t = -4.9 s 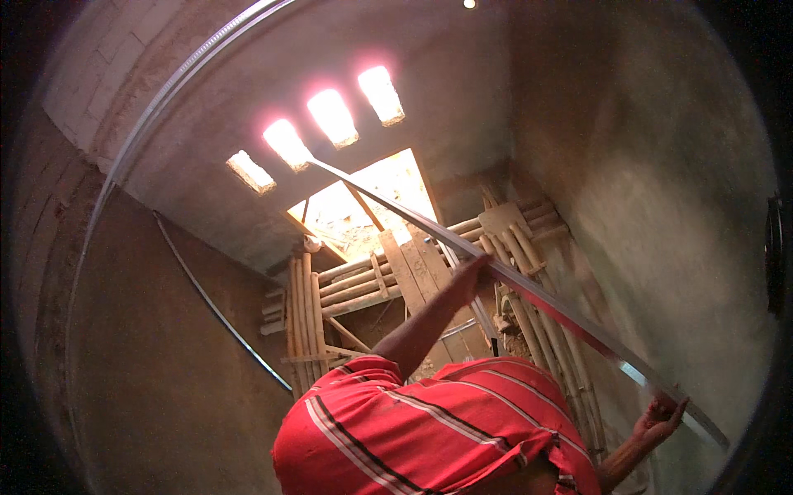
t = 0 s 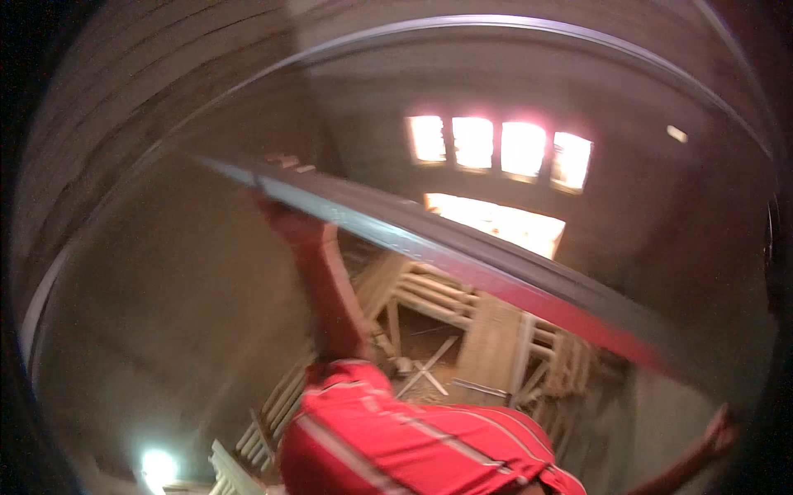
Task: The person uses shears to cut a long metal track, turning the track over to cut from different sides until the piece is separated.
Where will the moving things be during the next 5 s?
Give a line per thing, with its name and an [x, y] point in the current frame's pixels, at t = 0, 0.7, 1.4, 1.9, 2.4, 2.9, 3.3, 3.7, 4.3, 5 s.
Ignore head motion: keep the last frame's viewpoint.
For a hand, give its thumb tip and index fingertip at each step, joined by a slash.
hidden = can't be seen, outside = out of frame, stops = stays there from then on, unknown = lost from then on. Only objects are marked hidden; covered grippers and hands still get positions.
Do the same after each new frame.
long silver metal track: [434, 245] [688, 207] [699, 126] [708, 137] [713, 146] [566, 306] [556, 364] [501, 363] [511, 362] [532, 363]
red-handled metal shears: hidden hidden [645, 471] [607, 489] [601, 480] [650, 484] [674, 447] [677, 486] outside hidden
left hand: [255, 188]/[279, 166] [567, 177]/[557, 146] [561, 69]/[571, 74] [583, 90]/[586, 89] [553, 141]/[555, 121] [504, 282]/[515, 257] [534, 362]/[543, 335] [544, 401]/[561, 381] [559, 410]/[573, 399] [569, 424]/[575, 430]

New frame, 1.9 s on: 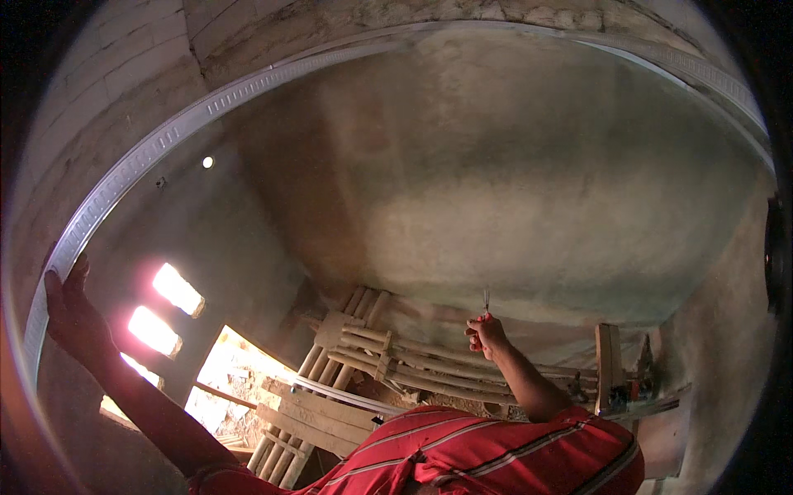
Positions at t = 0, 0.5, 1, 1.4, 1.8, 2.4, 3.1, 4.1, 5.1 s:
long silver metal track: [159, 144] [164, 143] [233, 384] [278, 418] [295, 454] [304, 437] [322, 406] [331, 384] [354, 371]
red-handled metal shears: [486, 313] [473, 322] [483, 271] [437, 256] [491, 237] [510, 233] [559, 248] [592, 279] [584, 295]
left hand: [66, 268]/[72, 259] [81, 336]/[76, 316] [189, 443]/[176, 419] [269, 442]/[247, 423] [324, 432]/[309, 409] [352, 404]/[347, 385] [379, 387]/[393, 376] [397, 364]/[416, 368] [371, 367]/[386, 367]
right hand: [469, 322]/[473, 324] [458, 333]/[464, 335] [457, 292]/[466, 278] [420, 266]/[416, 229] [461, 247]/[471, 219] [500, 245]/[502, 216] [557, 256]/[559, 236] [588, 291]/[591, 276] [590, 309]/[588, 288]

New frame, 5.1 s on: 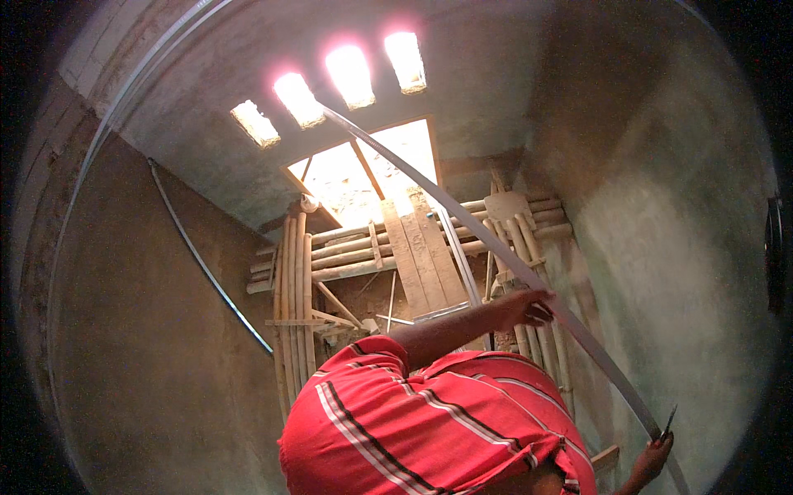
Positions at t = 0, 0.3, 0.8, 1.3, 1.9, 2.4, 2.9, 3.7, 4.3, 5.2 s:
long silver metal track: [520, 270] [513, 271] [546, 283] [547, 258] [487, 218] [527, 239] [544, 243] [550, 258] [548, 262] [547, 255]
red-handled metal shears: [665, 432] [661, 436] [610, 342] [611, 369] [655, 357] [655, 354] [640, 358] [604, 357] stops
left hand: [547, 290]/[553, 301] [481, 239]/[487, 244] [490, 237]/[499, 250] [522, 232]/[521, 233] [441, 181]/[450, 183] [492, 199]/[473, 199] [614, 326]/[604, 309] [602, 330]/[604, 306] [601, 333]/[602, 310] [599, 323]/[602, 299]
right hand: [654, 445]/[671, 433] [651, 437]/[663, 429] [608, 346]/[615, 343] [613, 343]/[624, 339] [634, 345]/[639, 337] [635, 339]/[636, 342] [625, 349]/[624, 347] [593, 364]/[594, 362] [590, 367]/[591, 364] [589, 359]/[597, 351]

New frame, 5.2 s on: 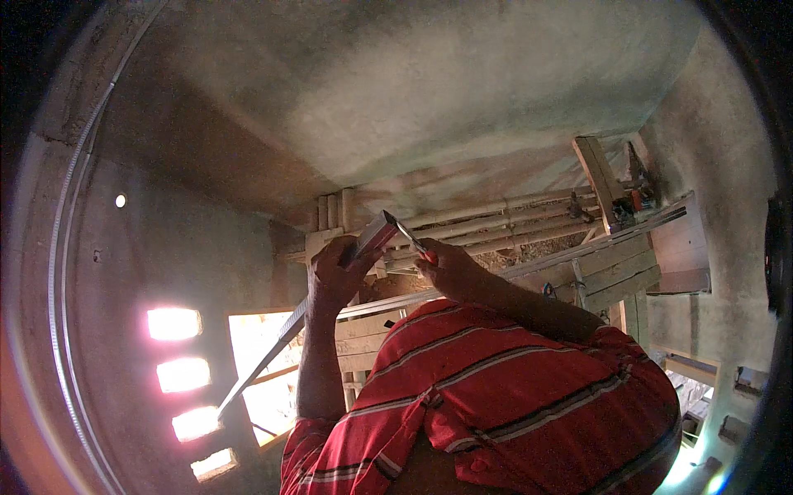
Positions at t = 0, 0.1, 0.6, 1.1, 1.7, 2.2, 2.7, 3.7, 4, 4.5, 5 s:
long silver metal track: [299, 317] [300, 316] [296, 324] [295, 326] [293, 328] [288, 333] [291, 327] stops

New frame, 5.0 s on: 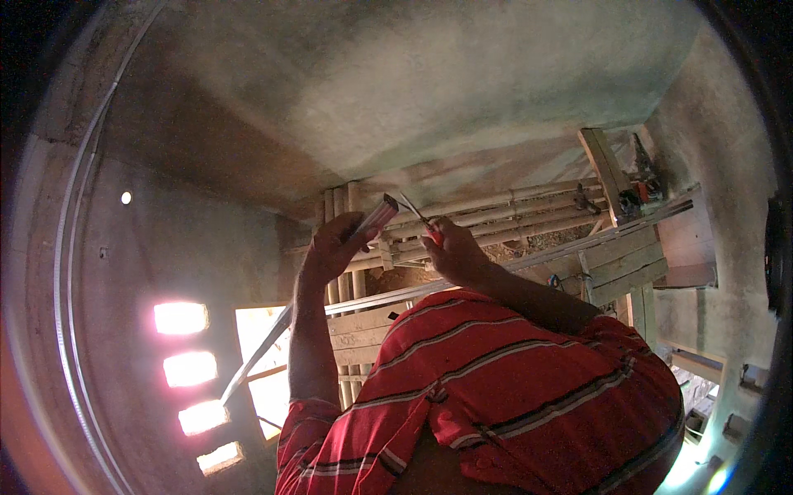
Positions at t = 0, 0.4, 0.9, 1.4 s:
left hand: [373, 230]/[368, 224] [372, 229]/[364, 222] [377, 233]/[378, 238] [374, 235]/[376, 241]
right hand: [428, 240]/[434, 231] [427, 252]/[436, 250] [424, 245]/[431, 238] [420, 243]/[431, 237]

